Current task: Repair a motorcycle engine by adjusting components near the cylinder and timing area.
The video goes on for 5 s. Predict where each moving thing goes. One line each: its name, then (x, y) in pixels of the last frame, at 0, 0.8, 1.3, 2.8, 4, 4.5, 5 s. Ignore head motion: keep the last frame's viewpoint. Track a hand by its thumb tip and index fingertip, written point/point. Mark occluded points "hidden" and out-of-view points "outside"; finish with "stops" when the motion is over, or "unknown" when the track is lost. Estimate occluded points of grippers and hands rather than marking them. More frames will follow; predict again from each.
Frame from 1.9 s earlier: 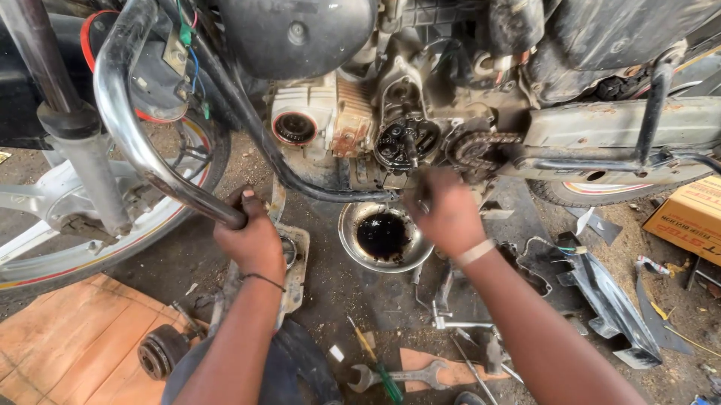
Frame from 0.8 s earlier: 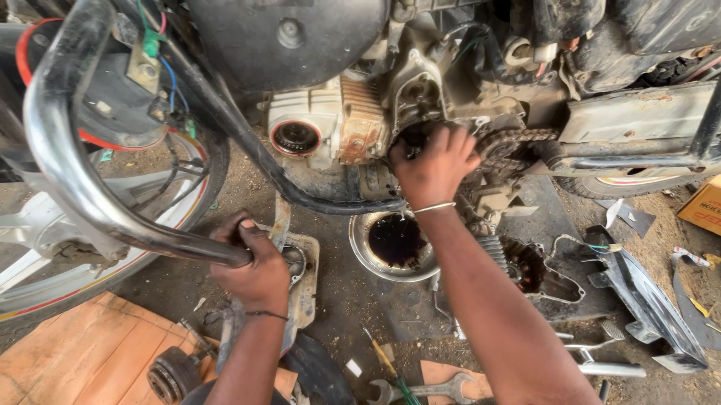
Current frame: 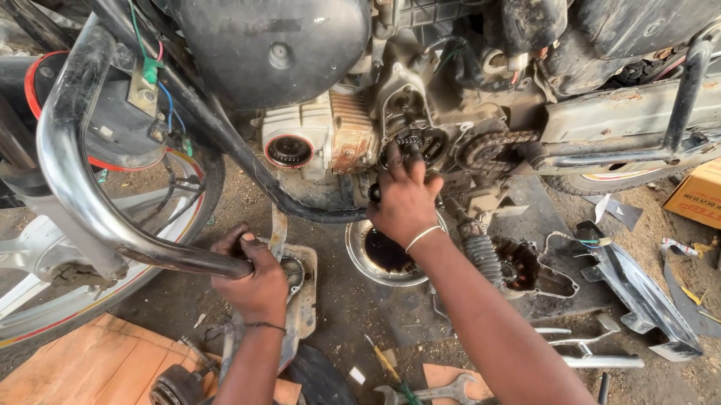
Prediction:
small black round roller: (375, 192) (378, 188) (379, 194) (385, 202) (380, 193) (383, 196) (408, 253)
right hand: (375, 216)/(385, 182) (376, 210)/(390, 174) (377, 218)/(391, 181) (387, 227)/(396, 201) (380, 217)/(390, 191) (380, 217)/(389, 188) (410, 269)/(410, 232)

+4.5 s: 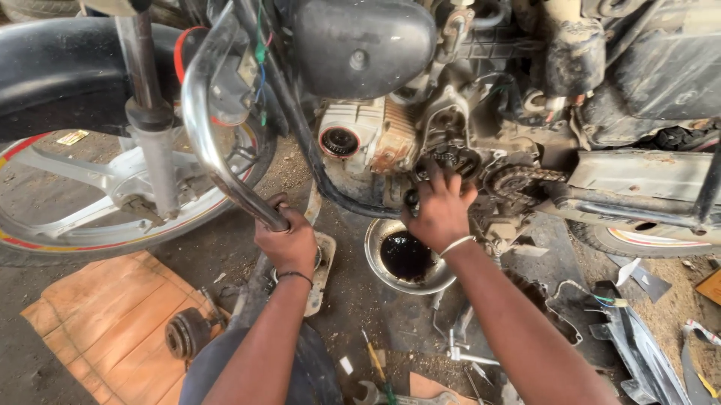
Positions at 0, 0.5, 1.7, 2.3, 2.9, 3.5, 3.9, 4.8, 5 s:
small black round roller: (412, 199) (423, 251) hidden hidden hidden hidden hidden hidden hidden
left hand: (285, 207)/(283, 197) (285, 209)/(283, 198) (447, 216)/(437, 157) (436, 209)/(441, 162) (435, 213)/(437, 169) (436, 211)/(437, 164) (446, 214)/(437, 166) (431, 205)/(439, 163) (441, 209)/(441, 166)
right hand: (406, 217)/(420, 194) (421, 265)/(429, 233) (463, 190)/(484, 178) (455, 182)/(476, 168) (453, 165)/(471, 159) (453, 161)/(466, 162) (454, 159)/(464, 161) (452, 164)/(465, 168) (452, 179)/(459, 173)

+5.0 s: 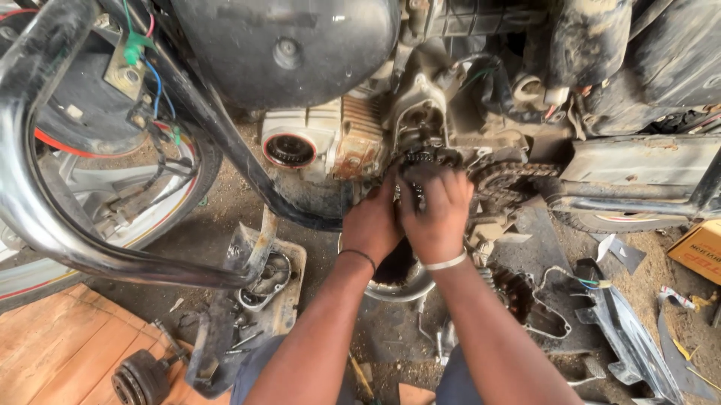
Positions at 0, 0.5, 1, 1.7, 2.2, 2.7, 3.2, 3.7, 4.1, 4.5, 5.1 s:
small black round roller: hidden (394, 204) (389, 209) (374, 217) (372, 216) (367, 211) (360, 215) hidden hidden hidden hidden
left hand: (399, 209)/(394, 159) (382, 223)/(386, 189) (379, 229)/(385, 191) (366, 232)/(379, 198) (367, 231)/(374, 198) (363, 220)/(368, 200) (362, 226)/(363, 202) (351, 224)/(355, 203) (335, 220)/(340, 204) (343, 222)/(347, 209) (342, 237)/(345, 234)
right hand: (405, 181)/(413, 175) (399, 217)/(404, 225) (386, 227)/(400, 209) (371, 242)/(390, 220) (383, 230)/(382, 216) (376, 223)/(380, 209) (366, 226)/(366, 213) (356, 225)/(358, 218) (367, 220)/(365, 214) (354, 233)/(354, 223) (345, 246)/(352, 237)

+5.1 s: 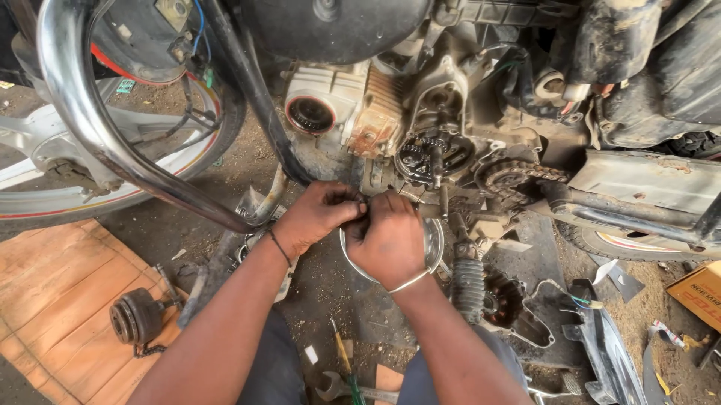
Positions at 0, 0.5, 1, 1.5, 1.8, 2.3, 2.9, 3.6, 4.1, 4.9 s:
left hand: (362, 211)/(364, 210) (349, 209)/(353, 209) (346, 202)/(351, 214) (349, 206)/(353, 216) (351, 207)/(355, 217) (350, 205)/(353, 214) (351, 271)/(329, 265) (348, 297)/(331, 283) (344, 318)/(343, 312) (352, 301)/(349, 292)
right hand: (364, 218)/(372, 211) (368, 224)/(369, 219) (351, 226)/(353, 215) (357, 225)/(356, 220) (352, 219)/(359, 214) (360, 212)/(355, 213) (381, 189)/(416, 136) (387, 187)/(425, 139) (386, 167)/(434, 129) (387, 182)/(432, 132)

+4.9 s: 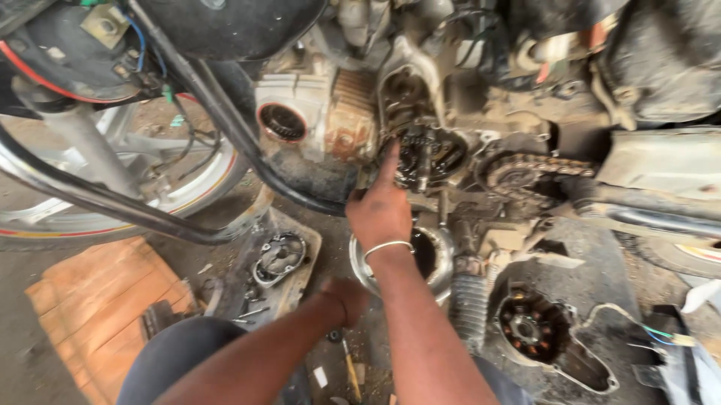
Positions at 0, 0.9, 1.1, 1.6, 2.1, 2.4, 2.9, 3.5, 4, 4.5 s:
left hand: (350, 318)/(350, 308) (327, 200)/(362, 154) (334, 202)/(359, 156) (329, 217)/(344, 194) (322, 217)/(341, 192) (321, 220)/(339, 192) (327, 222)/(344, 199) (299, 276)/(303, 272) (287, 274)/(290, 260) (203, 263)/(213, 258)
right hand: (358, 196)/(405, 141) (348, 198)/(379, 153) (351, 195)/(379, 146) (351, 191)/(386, 141) (344, 185)/(384, 140) (340, 190)/(385, 140) (341, 210)/(365, 170) (412, 379)/(425, 319) outside outside

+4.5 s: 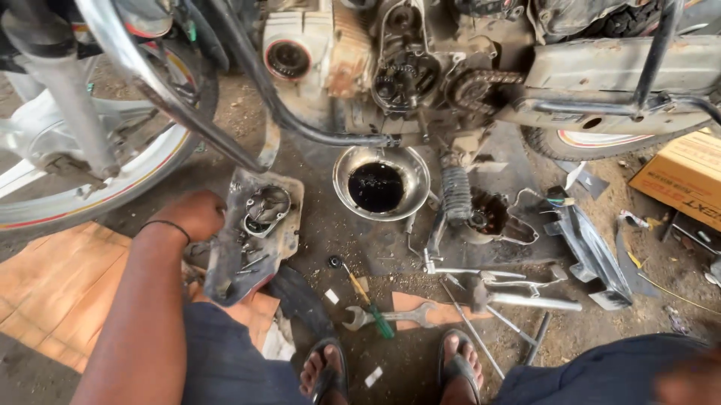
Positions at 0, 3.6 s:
left hand: (217, 215)/(221, 212) (326, 123)/(318, 126)
right hand: (569, 320)/(564, 297) (443, 311)/(448, 304)

